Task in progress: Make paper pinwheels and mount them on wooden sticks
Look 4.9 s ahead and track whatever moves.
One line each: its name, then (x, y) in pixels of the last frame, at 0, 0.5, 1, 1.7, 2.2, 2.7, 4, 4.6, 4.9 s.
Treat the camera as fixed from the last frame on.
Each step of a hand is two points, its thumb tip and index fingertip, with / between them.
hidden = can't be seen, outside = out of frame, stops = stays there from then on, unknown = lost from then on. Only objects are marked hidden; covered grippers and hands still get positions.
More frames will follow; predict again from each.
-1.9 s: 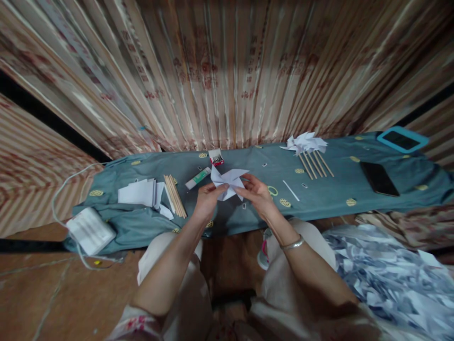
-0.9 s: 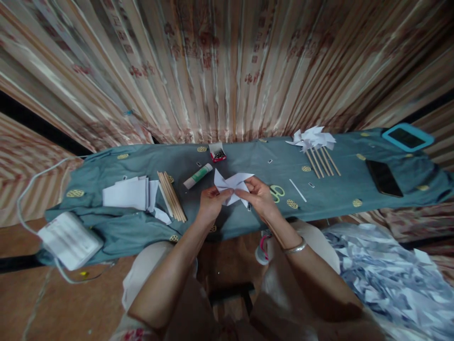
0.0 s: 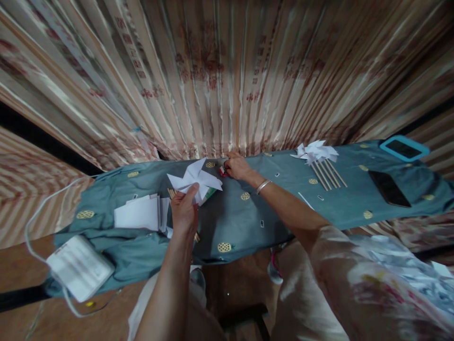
white paper pinwheel: (196, 182) (198, 182) (203, 182) (207, 181) (201, 181) (209, 183) (253, 197) stops
small metal thumbtack: hidden hidden (232, 171) (228, 170) (226, 169) (235, 183) (258, 201) stops
left hand: (201, 184)/(196, 187) (203, 184)/(199, 184) (207, 185)/(203, 186) (212, 183)/(207, 184) (207, 183)/(202, 183) (214, 186)/(210, 187) (259, 201)/(253, 203) stops
right hand: (228, 169)/(225, 169) (228, 168)/(225, 169) (231, 170)/(234, 174) (229, 173)/(234, 176) (230, 167)/(228, 171) (230, 183)/(236, 181) (260, 204)/(262, 205) stops

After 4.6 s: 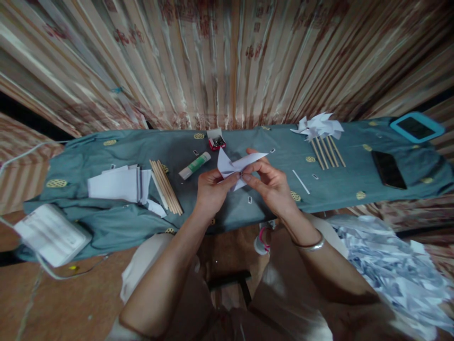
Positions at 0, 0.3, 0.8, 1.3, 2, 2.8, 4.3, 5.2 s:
white paper pinwheel: (236, 169) (237, 169) (235, 169) (237, 172) (237, 177) (236, 178) (230, 165) (236, 175)
small metal thumbtack: (240, 173) (241, 173) (241, 173) (241, 175) hidden hidden (230, 165) (239, 176)
left hand: (242, 174)/(236, 177) (241, 175)/(238, 176) (246, 177)/(237, 183) (243, 176)/(235, 183) (244, 179)/(235, 185) (242, 179)/(235, 180) (232, 166)/(227, 166) (240, 177)/(235, 178)
right hand: (242, 176)/(245, 177) (241, 176)/(244, 178) (242, 176)/(244, 177) (242, 176)/(245, 168) (239, 179)/(238, 173) (238, 179)/(239, 173) (252, 169)/(253, 167) (239, 180)/(241, 179)

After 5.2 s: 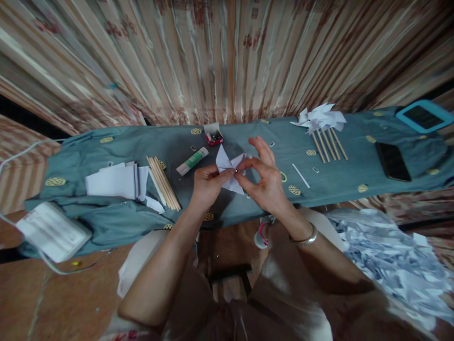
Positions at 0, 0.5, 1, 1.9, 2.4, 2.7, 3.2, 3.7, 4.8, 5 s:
white paper pinwheel: (232, 170) (231, 169) (230, 167) (222, 166) (214, 158) (218, 157) (224, 158) (224, 160) stops
left hand: (236, 171)/(232, 173) (232, 174)/(227, 182) (230, 176)/(225, 184) (222, 169)/(219, 177) (217, 157)/(212, 157) (221, 157)/(217, 156) (228, 160)/(223, 158) (231, 162)/(224, 159) (232, 164)/(225, 161) (233, 165)/(226, 161)

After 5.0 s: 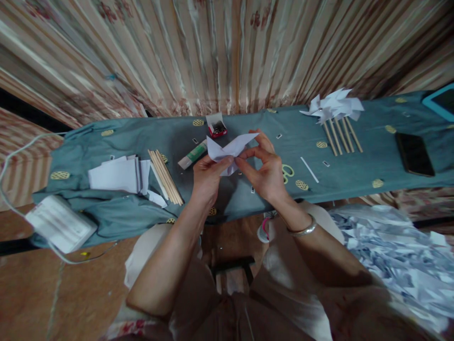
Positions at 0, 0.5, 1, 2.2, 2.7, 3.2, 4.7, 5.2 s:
white paper pinwheel: (230, 154) (224, 149) (205, 145) (216, 150) (220, 152) (225, 150) (229, 155) (228, 156)
small metal thumbtack: (235, 158) (240, 155) hidden hidden hidden (246, 167) (233, 160) (233, 161)
left hand: (237, 158)/(229, 154) (228, 153)/(221, 151) (211, 149)/(201, 148) (218, 155)/(211, 151) (222, 157)/(217, 152) (226, 156)/(220, 151) (235, 160)/(229, 157) (234, 161)/(229, 157)
right hand: (237, 159)/(239, 162) (243, 156)/(245, 156) (248, 170)/(244, 171) (241, 180)/(238, 181) (240, 179)/(239, 182) (249, 171)/(244, 171) (236, 163)/(236, 161) (235, 163)/(236, 162)

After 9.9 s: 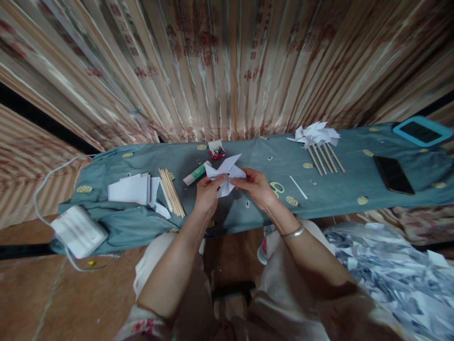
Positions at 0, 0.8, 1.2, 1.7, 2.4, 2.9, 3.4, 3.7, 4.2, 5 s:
white paper pinwheel: (226, 175) (229, 179) (228, 182) (228, 182) (234, 172) (233, 171) (232, 172) (232, 172) (237, 171) (232, 199)
left hand: (231, 176)/(225, 175) (234, 182)/(227, 180) (233, 185)/(226, 181) (233, 185)/(226, 182) (236, 185)/(234, 192) (235, 182)/(234, 189) (239, 183)/(235, 187) (239, 185)/(234, 187) (239, 191)/(234, 192) (213, 202)/(218, 197)
right hand: (229, 182)/(234, 178) (232, 182)/(233, 179) (230, 185)/(228, 180) (230, 186)/(228, 182) (236, 174)/(237, 174) (235, 174)/(237, 175) (233, 175)/(235, 177) (233, 174)/(234, 176) (238, 173)/(239, 175) (233, 201)/(232, 198)

